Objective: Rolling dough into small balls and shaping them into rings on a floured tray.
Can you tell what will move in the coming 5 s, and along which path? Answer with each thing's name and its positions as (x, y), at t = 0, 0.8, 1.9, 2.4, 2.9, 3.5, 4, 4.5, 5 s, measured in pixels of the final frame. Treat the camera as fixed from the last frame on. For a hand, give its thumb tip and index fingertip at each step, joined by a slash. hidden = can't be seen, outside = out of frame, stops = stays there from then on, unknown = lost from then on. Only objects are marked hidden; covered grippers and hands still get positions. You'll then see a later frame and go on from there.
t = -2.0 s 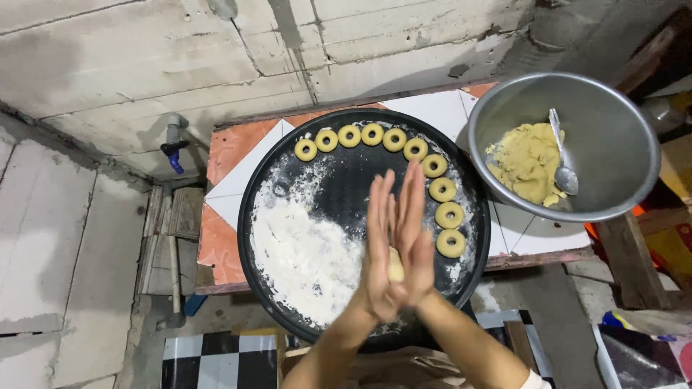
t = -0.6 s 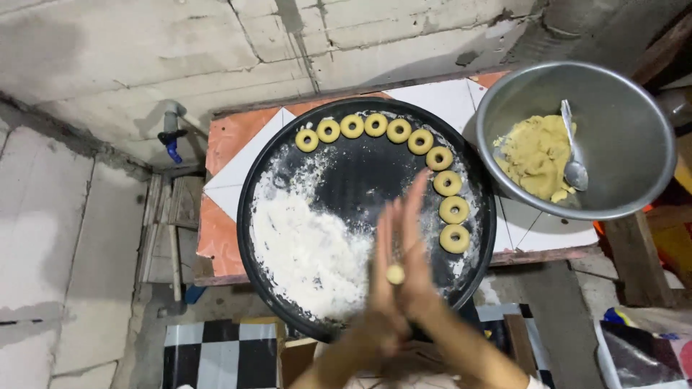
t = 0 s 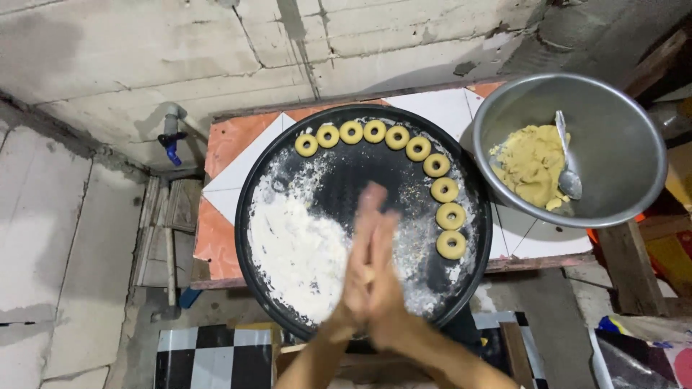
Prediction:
small piece of yellow dough: (368, 274) (350, 201) (369, 197) (360, 196) (353, 201) (336, 204) (373, 195) (345, 203) (360, 206)
left hand: (363, 260)/(354, 194) (338, 183)/(357, 193) (372, 194)/(389, 203) (360, 188)/(377, 191) (336, 183)/(355, 181) (307, 184)/(319, 169) (376, 195)/(387, 184) (327, 187)/(358, 193) (362, 199)/(369, 189)
right hand: (377, 287)/(393, 218) (357, 220)/(357, 193) (376, 209)/(369, 230) (368, 213)/(362, 224) (370, 225)/(362, 200) (364, 233)/(357, 213) (385, 207)/(384, 187) (387, 205)/(386, 198) (384, 207)/(383, 201)

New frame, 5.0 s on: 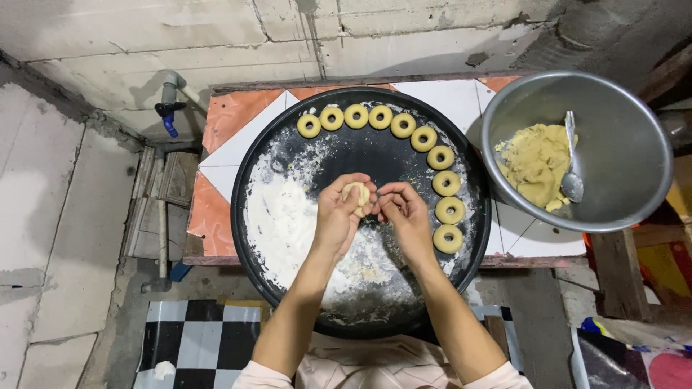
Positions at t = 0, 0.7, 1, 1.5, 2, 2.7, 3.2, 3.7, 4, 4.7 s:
small piece of yellow dough: (357, 196) (353, 208) (358, 208) (381, 208) (387, 208) (398, 207) (349, 204) (358, 202) (364, 200) (378, 197)
left hand: (359, 189)/(366, 179) (349, 185)/(336, 174) (334, 181)/(347, 169) (349, 176)/(354, 177) (359, 180)/(363, 183) (409, 221)/(403, 182) (340, 185)/(356, 188) (331, 186)/(350, 222) (334, 185)/(349, 220) (323, 180)/(366, 162)
right hand: (381, 198)/(380, 192) (369, 208)/(370, 183) (351, 223)/(352, 186) (378, 202)/(365, 204) (406, 189)/(394, 214) (415, 191)/(415, 159) (389, 194)/(381, 183) (377, 194)/(368, 188) (383, 195)/(374, 190) (377, 197)/(370, 182)

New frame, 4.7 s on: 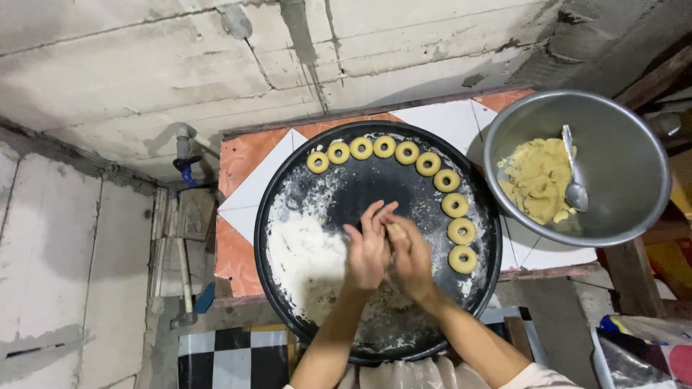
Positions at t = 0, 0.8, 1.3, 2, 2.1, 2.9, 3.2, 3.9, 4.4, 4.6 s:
small piece of yellow dough: (397, 232) (375, 233) (353, 241) (412, 234) (427, 232) (387, 238) (371, 240) (366, 252) (427, 218) (439, 237)
left hand: (345, 223)/(382, 200) (390, 227)/(379, 201) (325, 230)/(358, 249) (363, 222)/(395, 203) (371, 219)/(393, 206) (421, 235)/(412, 216) (388, 240)/(375, 229) (365, 226)/(384, 259) (392, 233)/(411, 216) (387, 229)/(406, 225)
right hand: (396, 232)/(387, 218) (423, 213)/(372, 214) (407, 225)/(387, 223) (407, 234)/(401, 217) (422, 225)/(415, 211) (434, 215)/(403, 209) (423, 227)/(394, 209) (412, 231)/(398, 218) (430, 223)/(431, 197) (458, 211)/(431, 219)

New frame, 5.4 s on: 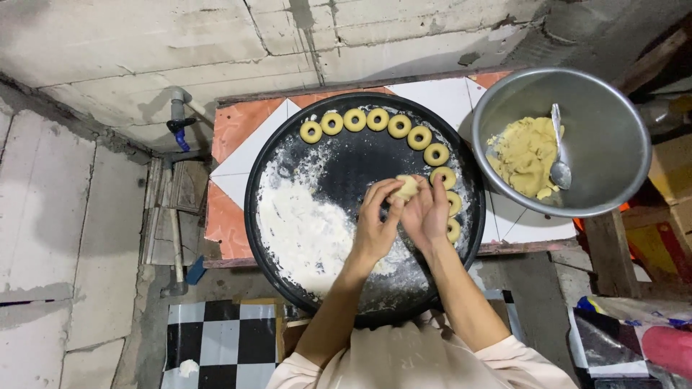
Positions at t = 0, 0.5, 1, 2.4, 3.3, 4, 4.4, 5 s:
small piece of yellow dough: (404, 189) (350, 204) (368, 189) (338, 189) (362, 195) (350, 200) (373, 206) (394, 195)
left hand: (400, 197)/(403, 185) (321, 191)/(346, 200) (344, 184)/(368, 180) (324, 182)/(335, 171) (352, 183)/(362, 176) (335, 180)/(349, 193) (356, 185)/(361, 176) (358, 181)/(368, 177)
right hand: (439, 174)/(411, 178) (396, 196)/(377, 191) (397, 189)/(382, 187) (443, 176)/(423, 196) (396, 195)/(400, 196) (385, 201)/(383, 193) (364, 218)/(366, 186) (384, 198)/(384, 186)

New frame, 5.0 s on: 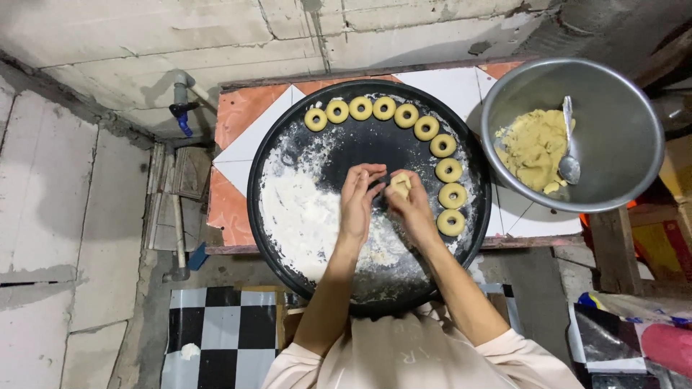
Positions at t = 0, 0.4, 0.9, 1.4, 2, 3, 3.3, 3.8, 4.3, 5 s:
small piece of yellow dough: (400, 186) (396, 195) (411, 192) (379, 188) (379, 201) (406, 190) (410, 185) (407, 193) (405, 199) hidden
left hand: (364, 171)/(374, 167) (374, 173)/(377, 170) (416, 198)/(412, 172) (378, 184)/(387, 173) (376, 193)/(355, 177) (360, 172)/(367, 170) (368, 175)/(377, 175) (384, 180)/(387, 175) (401, 188)/(396, 167) (409, 186)/(407, 112)
right hand: (390, 189)/(390, 177) (406, 183)/(395, 196) (411, 185)/(421, 163) (420, 176)/(400, 166) (391, 194)/(389, 173) (403, 187)/(397, 177) (410, 180)/(404, 184) (401, 188)/(394, 179) (404, 190)/(420, 157) (446, 210)/(432, 150)

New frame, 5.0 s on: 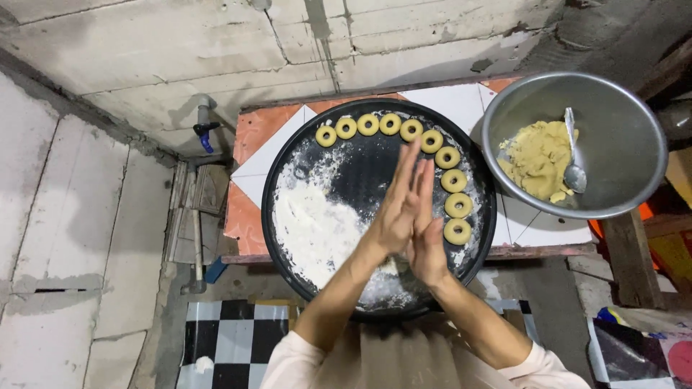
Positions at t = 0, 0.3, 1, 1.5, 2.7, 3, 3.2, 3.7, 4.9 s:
small piece of yellow dough: hidden hidden (388, 223) (387, 211) (403, 224) (401, 230) (400, 222) (373, 226) (382, 203)
left hand: (404, 193)/(403, 128) (404, 234)/(400, 138) (400, 208)/(374, 119) (390, 215)/(368, 123) (399, 268)/(391, 162) (391, 257)/(393, 157) (394, 259)/(383, 158) (376, 210)/(368, 146) (373, 180)/(399, 192)
right hand: (441, 216)/(429, 162) (453, 173)/(426, 133) (397, 222)/(404, 149) (406, 226)/(395, 149) (437, 169)/(441, 114) (413, 203)/(428, 146) (429, 184)/(419, 139) (374, 230)/(384, 173) (389, 218)/(380, 206)

